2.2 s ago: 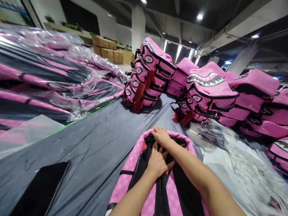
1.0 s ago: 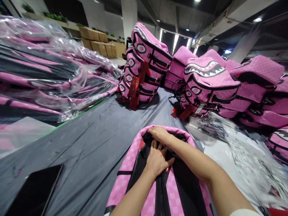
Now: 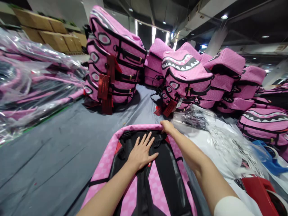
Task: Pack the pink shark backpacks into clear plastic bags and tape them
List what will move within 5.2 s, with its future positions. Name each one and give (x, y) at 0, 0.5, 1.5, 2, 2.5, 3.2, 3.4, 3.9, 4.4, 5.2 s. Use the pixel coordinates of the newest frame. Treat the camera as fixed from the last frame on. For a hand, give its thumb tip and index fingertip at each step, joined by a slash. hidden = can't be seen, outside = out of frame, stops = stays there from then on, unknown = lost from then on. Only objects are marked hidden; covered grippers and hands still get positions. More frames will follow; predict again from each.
pink and black backpack: (144, 172) (140, 185) (138, 173) (136, 178) (134, 185) (130, 192) stops
white tissue paper sheet: hidden hidden hidden outside (235, 208) outside outside outside outside outside
left hand: (157, 153)/(155, 138) (150, 148)/(152, 148) (142, 173)/(144, 157) unknown
right hand: (162, 133)/(161, 127) (144, 170)/(144, 156) outside outside (233, 201)/(237, 205) outside outside outside outside outside

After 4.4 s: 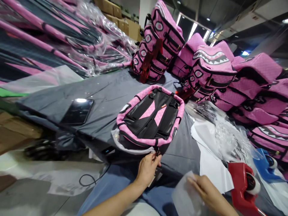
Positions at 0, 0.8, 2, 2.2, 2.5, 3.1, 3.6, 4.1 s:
white tissue paper sheet: (187, 195) (160, 164) (157, 160) (155, 160) (149, 161) (153, 159) (154, 162) (151, 167)
left hand: (161, 155)/(159, 161) (162, 172)/(160, 172) (153, 153)/(152, 151) (153, 150)/(153, 150) (152, 153)/(152, 153) (152, 152)/(152, 152) (153, 154)/(151, 155) (156, 157)/(157, 153)
right hand: (189, 178)/(190, 188) (155, 154)/(160, 156) (164, 146)/(161, 150) (163, 146)/(161, 150) (153, 154)/(151, 155) (156, 156)/(155, 153) (156, 152)/(153, 155) (154, 154)/(153, 156)

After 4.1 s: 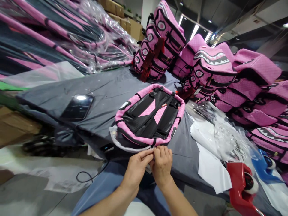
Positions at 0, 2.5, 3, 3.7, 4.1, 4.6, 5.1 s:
white tissue paper sheet: (150, 163) (158, 169) (160, 164) (158, 164) (156, 162) (155, 160) (149, 152)
left hand: (155, 154)/(156, 151) (158, 153)/(155, 155) (160, 152)/(156, 153) (156, 150)/(155, 149) (156, 149)/(153, 147) (151, 163)/(151, 157) (142, 152)/(142, 148)
right hand: (154, 151)/(152, 154) (224, 188)/(219, 197) (158, 150)/(158, 154) (159, 150)/(156, 152) (157, 150)/(157, 156) (153, 154)/(156, 150) (156, 149)/(153, 150)

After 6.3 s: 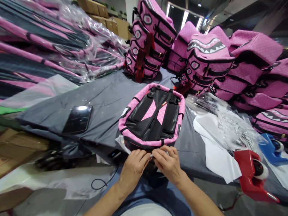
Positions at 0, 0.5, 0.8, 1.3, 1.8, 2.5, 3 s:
pink and black backpack: (153, 118) (156, 128) (160, 135) (157, 127) stops
clear plastic bag: hidden hidden hidden hidden (198, 106) (196, 103) (167, 121)
left hand: (149, 156)/(152, 155) (161, 180)/(167, 174) (159, 145)/(167, 136) (166, 130)/(171, 119) (166, 132)/(172, 119) (167, 129)/(171, 119) (156, 126)/(154, 126)
right hand: (156, 157)/(152, 153) (171, 168)/(169, 168) unknown

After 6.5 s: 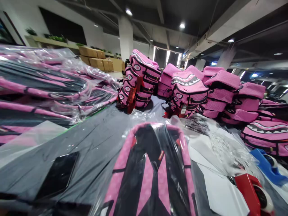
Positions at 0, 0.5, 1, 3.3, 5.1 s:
pink and black backpack: hidden hidden (156, 137) (157, 139) (153, 145)
clear plastic bag: hidden hidden (150, 155) (157, 150) (151, 167)

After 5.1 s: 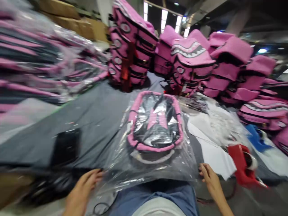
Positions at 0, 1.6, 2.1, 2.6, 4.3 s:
clear plastic bag: (153, 141) (151, 134) (152, 131) stops
right hand: (201, 168)/(199, 170) (203, 153)/(197, 157) (199, 150)/(196, 152) (200, 149)/(196, 151) unknown

